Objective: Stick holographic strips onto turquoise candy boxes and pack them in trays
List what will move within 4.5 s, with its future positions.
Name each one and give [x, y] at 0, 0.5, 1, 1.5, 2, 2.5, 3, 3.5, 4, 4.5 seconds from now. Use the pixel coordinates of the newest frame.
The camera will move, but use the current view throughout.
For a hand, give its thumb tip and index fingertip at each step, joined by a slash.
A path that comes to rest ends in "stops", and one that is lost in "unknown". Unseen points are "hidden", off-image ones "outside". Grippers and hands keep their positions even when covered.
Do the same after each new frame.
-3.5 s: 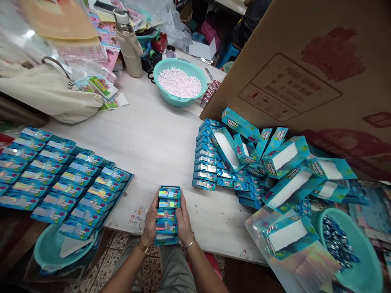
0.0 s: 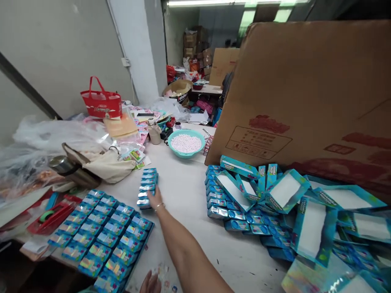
empty turquoise tray: [235, 191] [235, 191] [220, 194] outside [363, 189] [379, 222] stops
empty turquoise trays: [239, 168] [239, 168] [239, 168] [233, 166] [226, 174] [389, 188] [349, 183] [342, 184] stops
holographic sticker sheet: [318, 278] [318, 278] [318, 278] [318, 278] [318, 278] [318, 278] outside outside outside outside

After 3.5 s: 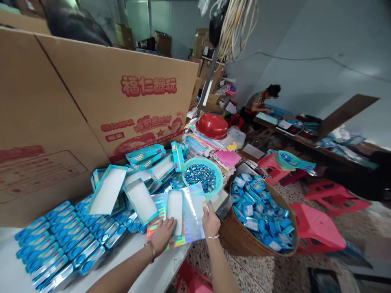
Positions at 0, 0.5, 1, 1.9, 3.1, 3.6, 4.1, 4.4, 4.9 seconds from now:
holographic sticker sheet: [183, 216] [183, 216] [184, 215] [183, 216] [168, 272] hidden hidden outside outside
left hand: [171, 234]/[178, 221] [171, 221]/[176, 218] [170, 221]/[176, 218] [173, 220]/[178, 217] [89, 250]/[127, 224] unknown
right hand: [206, 208]/[207, 203] [201, 206]/[205, 200] [201, 205]/[207, 199] [197, 207]/[202, 199] [235, 226]/[232, 220] unknown

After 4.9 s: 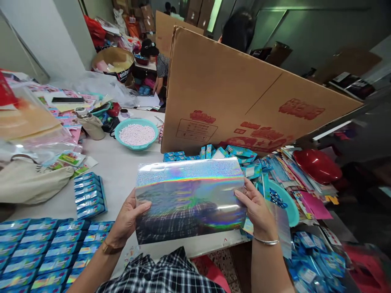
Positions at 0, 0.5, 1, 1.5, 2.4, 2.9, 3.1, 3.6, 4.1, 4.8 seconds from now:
holographic sticker sheet: [190, 199] [185, 200] [181, 201] [181, 204] [209, 216] [187, 216] [186, 214] [189, 218] [189, 214] [180, 240]
left hand: [151, 202]/[151, 184] [147, 203]/[146, 183] [145, 204]/[141, 183] [146, 206]/[142, 184] [186, 196]/[188, 176] [179, 203]/[179, 202] [176, 200]/[178, 197] [174, 204]/[177, 196] [170, 206]/[167, 180] [179, 202]/[179, 205]
right hand: [236, 190]/[236, 174] [231, 188]/[231, 172] [233, 186]/[231, 170] [235, 188]/[232, 171] [232, 196]/[220, 171] [262, 191]/[231, 183] [239, 206]/[230, 192] [226, 215]/[229, 198] [234, 218]/[233, 222] [192, 214]/[194, 216]

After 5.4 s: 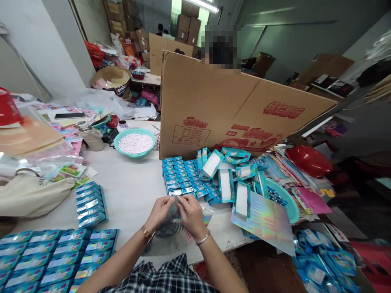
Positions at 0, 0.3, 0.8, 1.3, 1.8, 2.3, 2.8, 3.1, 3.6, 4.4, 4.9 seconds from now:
holographic sticker sheet: [175, 230] [169, 229] [160, 226] [150, 215] [156, 206] [154, 207] [158, 217] [150, 219] [148, 224] [152, 222] [150, 216]
holographic strip: hidden hidden [167, 198] [164, 186] [166, 183] [170, 182] [170, 183] [172, 184] [172, 184] [172, 184] hidden
holographic strip: hidden hidden hidden hidden hidden hidden hidden hidden hidden [157, 194] [159, 180]
left hand: [176, 198]/[173, 207] [172, 198]/[167, 208] [165, 191]/[159, 200] [155, 180]/[156, 184] [160, 175]/[160, 183] [164, 176]/[163, 182] [164, 178]/[164, 187] [154, 175]/[159, 183] [156, 191]/[157, 197] [157, 189]/[160, 190] [150, 174]/[158, 183]
right hand: [181, 204]/[177, 196] [175, 207]/[172, 201] [167, 198]/[165, 200] [165, 176]/[168, 181] [166, 172]/[168, 176] [172, 173]/[171, 176] [173, 174]/[173, 174] [157, 186]/[157, 182] [157, 197]/[157, 194] [157, 192]/[155, 194] [162, 175]/[163, 178]

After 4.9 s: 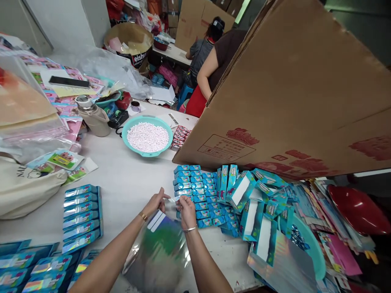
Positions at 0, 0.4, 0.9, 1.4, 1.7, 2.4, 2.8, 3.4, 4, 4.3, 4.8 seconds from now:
holographic sticker sheet: [158, 252] [159, 241] [157, 235] [163, 241] [163, 252] [147, 277] [145, 268] [146, 245] [158, 228] [165, 226] [161, 249]
holographic strip: [174, 199] [178, 191] [181, 186] [182, 185] [184, 192] [184, 192] [184, 192] hidden hidden hidden hidden
holographic strip: hidden hidden hidden hidden hidden hidden [172, 219] [175, 189] [180, 179] stops
left hand: [163, 188]/[170, 199] [176, 188]/[172, 195] [179, 185]/[176, 190] [178, 189]/[176, 193] [170, 192]/[170, 198] [174, 222]/[164, 226] [171, 211]/[166, 216] [171, 188]/[169, 197] [178, 178]/[175, 184] [179, 177]/[177, 186] [170, 181]/[169, 191]
right hand: [180, 197]/[180, 199] [184, 186]/[183, 190] [188, 183]/[187, 186] [190, 182]/[189, 182] [180, 204]/[181, 198] [173, 232]/[170, 222] [174, 220]/[171, 225] [180, 185]/[180, 189] [186, 176]/[184, 179] [187, 177]/[186, 177] [177, 195]/[178, 188]

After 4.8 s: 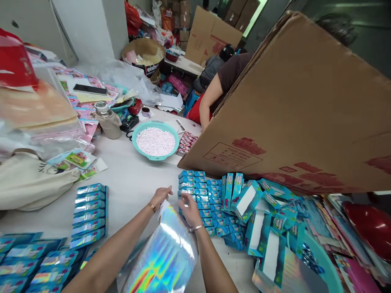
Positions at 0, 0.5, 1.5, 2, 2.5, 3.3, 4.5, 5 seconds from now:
holographic sticker sheet: [162, 254] [157, 249] [147, 228] [155, 205] [157, 222] [156, 230] [139, 235] [148, 201]
holographic strip: hidden [174, 209] [180, 187] [184, 179] [185, 178] [186, 179] [186, 179] hidden
holographic strip: hidden hidden hidden hidden hidden hidden [175, 192] [183, 173]
left hand: [175, 185]/[173, 195] [174, 207]/[169, 209] [170, 187]/[171, 190] [182, 178]/[177, 183] [182, 178]/[179, 182] [178, 180]/[176, 189] [168, 187]/[170, 191] [181, 172]/[177, 178]
right hand: [181, 200]/[182, 193] [179, 213]/[174, 207] [186, 184]/[186, 188] [190, 175]/[189, 178] [192, 177]/[190, 179] [187, 184]/[188, 179] [184, 186]/[184, 189] [189, 171]/[188, 172]

